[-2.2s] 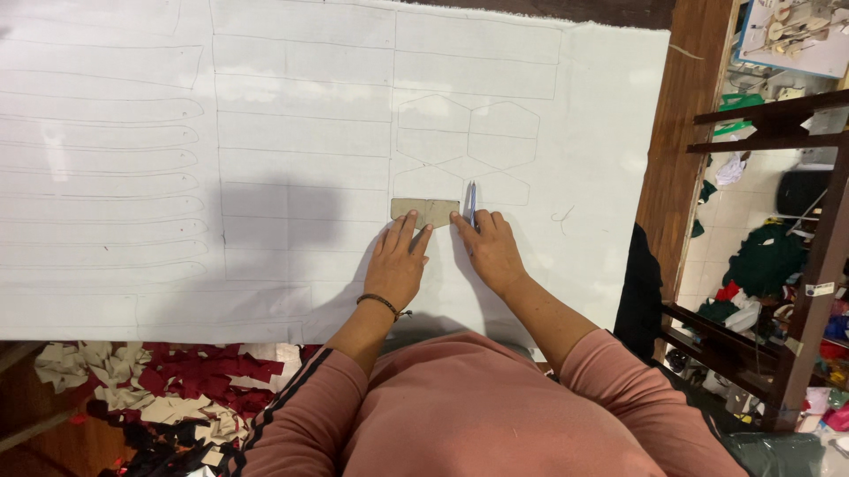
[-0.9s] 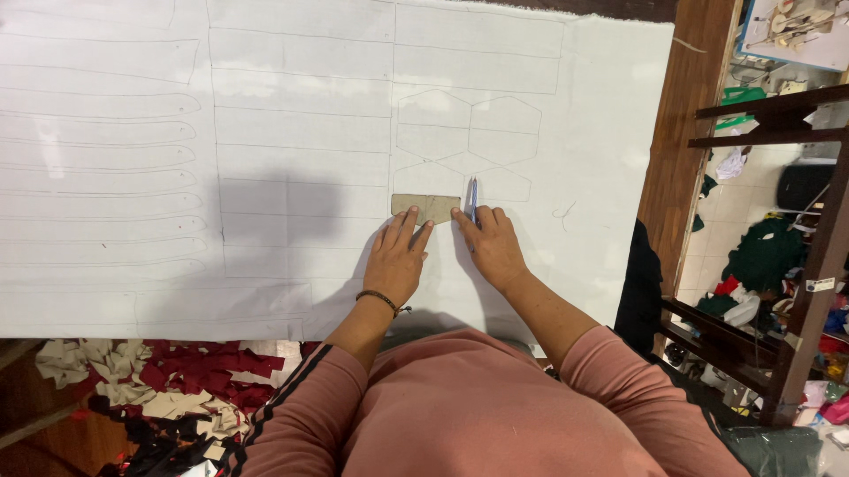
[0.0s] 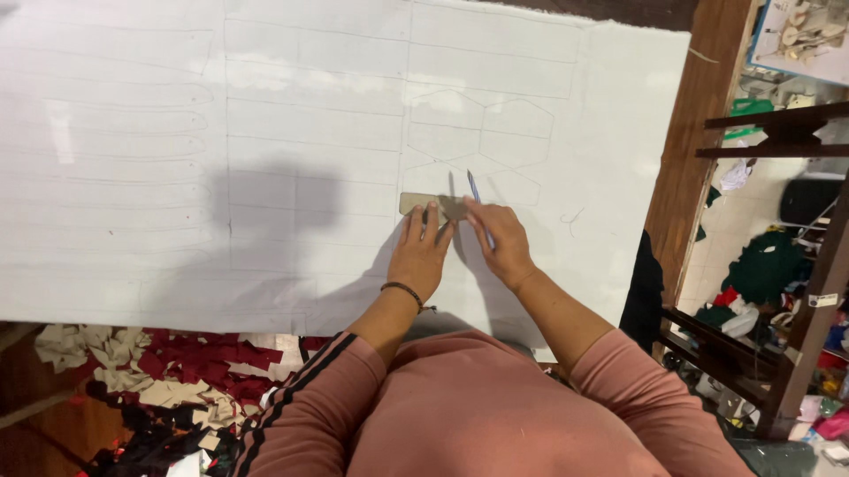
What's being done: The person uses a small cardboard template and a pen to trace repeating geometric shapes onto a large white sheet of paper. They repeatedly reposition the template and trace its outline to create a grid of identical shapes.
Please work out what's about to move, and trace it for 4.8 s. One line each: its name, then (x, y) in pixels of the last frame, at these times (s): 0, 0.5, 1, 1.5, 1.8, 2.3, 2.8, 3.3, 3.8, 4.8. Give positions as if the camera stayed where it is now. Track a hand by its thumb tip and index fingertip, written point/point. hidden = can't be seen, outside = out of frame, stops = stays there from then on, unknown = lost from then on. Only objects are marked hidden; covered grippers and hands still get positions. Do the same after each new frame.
small cardboard template: (434, 207) (431, 208) (413, 207) (409, 207) (410, 208) (444, 206) (455, 205) (453, 206) stops
blue pen: (479, 205) (479, 183) (417, 189) (413, 193) (416, 186) (494, 220) (439, 233) (442, 235) (468, 233) (487, 228)
left hand: (443, 253)/(452, 224) (441, 252)/(449, 222) (439, 253)/(445, 223) (438, 254)/(442, 227) (437, 254)/(441, 227) (425, 220)/(441, 225) (424, 211)/(430, 215) (417, 210)/(433, 217) (418, 207)/(443, 220) (416, 201)/(452, 220)
right hand: (469, 220)/(463, 202) (457, 185)/(457, 178) (405, 198)/(406, 196) (406, 202)/(405, 201) (406, 194)/(406, 190) (483, 215)/(478, 217) (427, 234)/(424, 224) (432, 235)/(428, 228) (456, 234)/(453, 228) (484, 226)/(481, 217)

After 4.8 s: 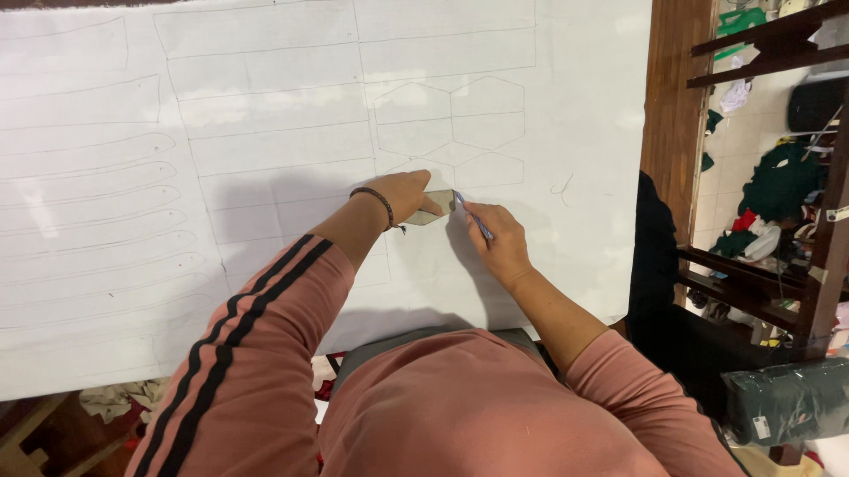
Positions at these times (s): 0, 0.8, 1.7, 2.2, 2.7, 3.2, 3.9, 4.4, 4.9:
small cardboard template: (432, 205) (444, 205) (489, 198) (488, 198) (489, 198) (490, 199) (504, 197) stops
blue pen: (475, 219) (496, 206) (538, 196) (537, 195) (536, 194) (561, 189) (546, 214) (543, 230) (515, 239)
left hand: (397, 205)/(439, 216) (437, 233)/(458, 218) (476, 242)/(489, 213) (475, 243)/(488, 213) (476, 244)/(488, 213) (487, 237)/(503, 213) (482, 217)/(501, 203) (479, 202)/(500, 202) (479, 197)/(501, 206)
right hand: (471, 217)/(467, 209) (485, 229)/(478, 216) (519, 218)/(515, 199) (518, 219)/(515, 200) (519, 219)/(515, 200) (550, 183)/(551, 177) (540, 205)/(537, 199) (536, 221)/(535, 218) (510, 233)/(515, 227)

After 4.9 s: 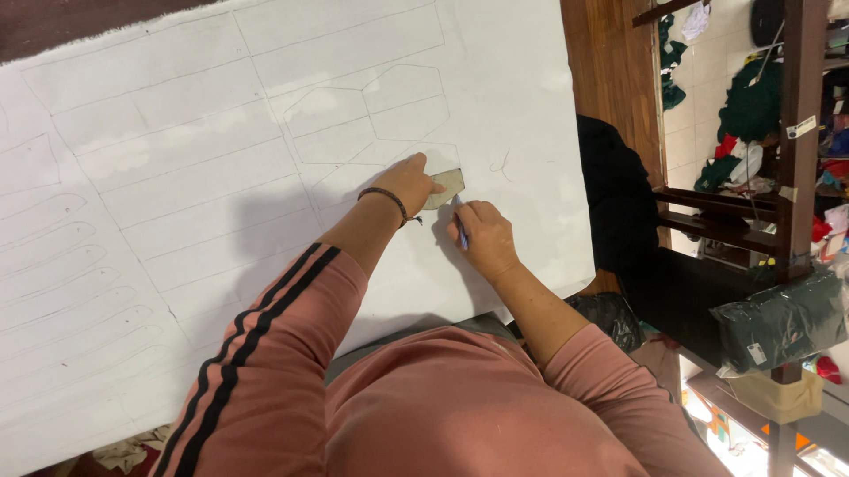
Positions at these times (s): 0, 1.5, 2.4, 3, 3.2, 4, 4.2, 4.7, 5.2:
small cardboard template: (446, 187) (443, 186) (427, 205) (395, 285) (397, 289) (381, 280) (380, 273) stops
blue pen: (460, 227) (470, 206) (466, 214) (415, 267) (416, 263) (431, 259) (455, 241) (413, 257) (411, 256)
left hand: (414, 192)/(441, 196) (426, 194)/(433, 197) (421, 227)/(435, 210) (384, 301)/(383, 271) (382, 298)/(385, 279) (360, 286)/(361, 268) (356, 286)/(356, 263) (371, 308)/(377, 285) (375, 314)/(378, 285)
right hand: (454, 221)/(458, 215) (454, 208)/(452, 207) (461, 224)/(450, 205) (422, 289)/(413, 279) (417, 283)/(409, 271) (420, 267)/(416, 259) (441, 260)/(430, 249) (412, 285)/(403, 277) (410, 285)/(403, 277)

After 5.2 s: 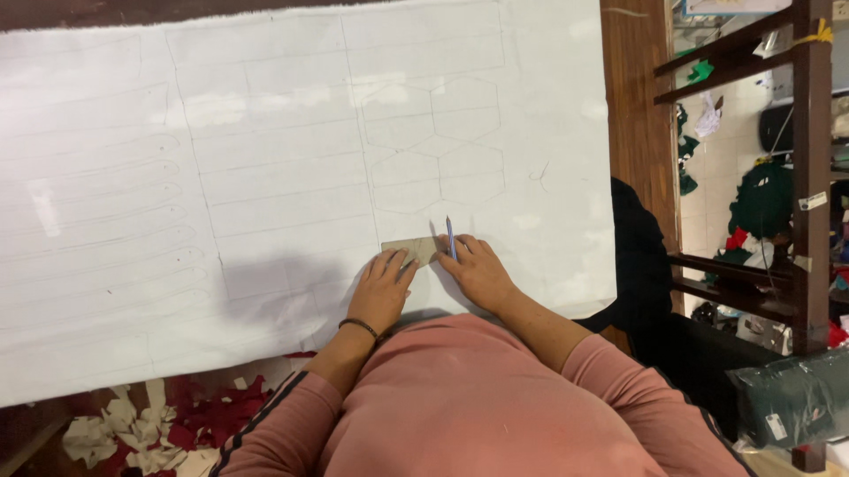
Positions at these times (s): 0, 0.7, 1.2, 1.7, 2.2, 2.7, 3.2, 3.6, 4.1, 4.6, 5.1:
small cardboard template: (415, 249) (417, 230) (418, 235) (418, 231) (416, 229) (415, 229) (414, 227) (414, 227) (414, 229) (398, 234) (393, 237)
blue pen: (451, 238) (470, 218) (460, 189) (457, 221) (451, 221) (450, 220) (449, 221) (449, 220) (477, 212) (413, 216) (404, 219)
left hand: (406, 293)/(415, 263) (415, 276)/(418, 244) (399, 238)/(403, 222) (410, 276)/(413, 243) (423, 285)/(416, 245) (420, 284)/(415, 246) (418, 282)/(413, 245) (419, 283)/(414, 245) (427, 273)/(422, 237) (431, 274)/(417, 240) (422, 272)/(413, 247)
right hand: (447, 265)/(440, 258) (458, 244)/(448, 229) (444, 233)/(445, 220) (445, 246)/(445, 245) (445, 246)/(434, 239) (444, 246)/(433, 240) (443, 247)/(432, 239) (445, 248)/(432, 239) (465, 234)/(448, 218) (397, 227)/(397, 217) (390, 229)/(390, 228)

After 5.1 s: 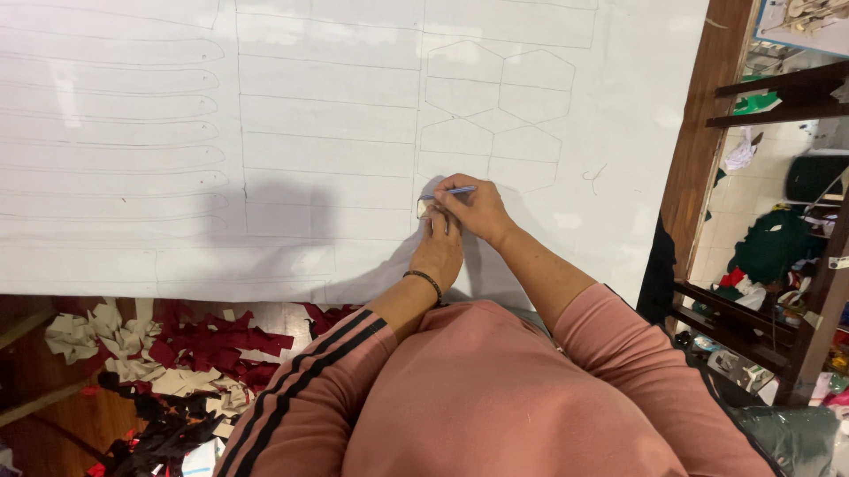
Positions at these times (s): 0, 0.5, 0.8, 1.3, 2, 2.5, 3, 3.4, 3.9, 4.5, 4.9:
small cardboard template: (430, 207) (452, 202) (451, 204) (453, 203) (456, 203) (472, 205) (472, 201) (474, 201) (470, 208) (461, 206) (431, 209)
blue pen: (451, 192) (484, 189) (485, 195) (510, 217) (502, 243) (472, 234) (457, 226) (457, 227) (512, 223) (530, 212) (453, 196)
left hand: (453, 250)/(448, 222) (462, 248)/(459, 215) (457, 246)/(458, 217) (460, 244)/(461, 217) (449, 241)/(460, 219) (436, 208)/(447, 217) (438, 205)/(440, 218) (441, 204)/(446, 210) (432, 197)/(453, 219) (454, 226)/(452, 221) (462, 244)/(456, 221)
right hand: (434, 199)/(434, 197) (470, 193)/(468, 189) (472, 195)/(471, 191) (498, 212)/(495, 210) (493, 237)/(493, 233) (457, 238)/(455, 231) (446, 231)/(444, 221) (445, 232)/(443, 223) (493, 228)/(493, 224) (519, 208)/(519, 205) (442, 199)/(441, 194)

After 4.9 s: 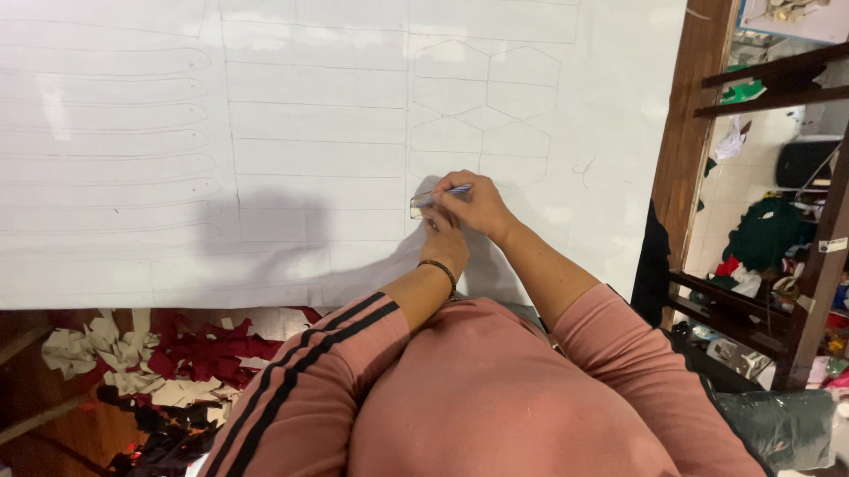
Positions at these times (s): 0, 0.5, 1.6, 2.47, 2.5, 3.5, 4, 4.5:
small cardboard template: (424, 208) (422, 207) (421, 207) (422, 207) (423, 207) (444, 231) stops
blue pen: (446, 193) (436, 200) (434, 203) (444, 193) (449, 191) (486, 205) (480, 207) (479, 229)
left hand: (457, 241)/(450, 219) (458, 242)/(451, 222) (451, 245)/(452, 228) (446, 243)/(447, 223) (446, 242)/(447, 223) (426, 248)/(430, 216) (426, 246)/(429, 223) (433, 279)/(437, 253)
right hand: (435, 197)/(434, 193) (425, 208)/(423, 201) (423, 211)/(422, 206) (436, 197)/(435, 191) (438, 196)/(437, 189) (465, 239)/(473, 220) (462, 242)/(465, 226) (476, 252)/(471, 245)

